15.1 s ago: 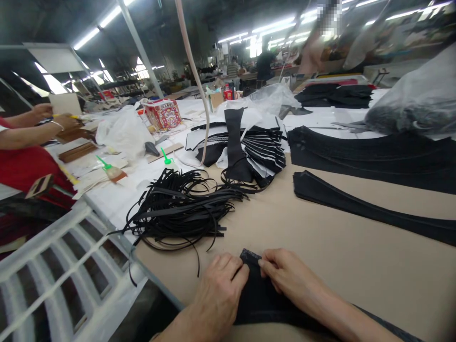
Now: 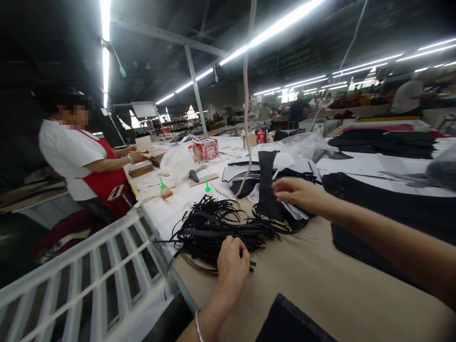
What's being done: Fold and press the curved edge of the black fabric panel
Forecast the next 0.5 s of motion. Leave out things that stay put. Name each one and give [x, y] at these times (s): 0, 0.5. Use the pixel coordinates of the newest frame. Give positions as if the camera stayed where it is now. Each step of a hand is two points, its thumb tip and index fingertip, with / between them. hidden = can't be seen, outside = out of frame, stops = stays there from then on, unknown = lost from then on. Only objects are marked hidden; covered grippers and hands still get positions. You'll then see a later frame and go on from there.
thin black strip: [289, 219] [244, 229]
left hand: [241, 249]/[246, 254] [256, 266]/[263, 268]
right hand: [272, 196]/[271, 190] [250, 226]/[261, 233]

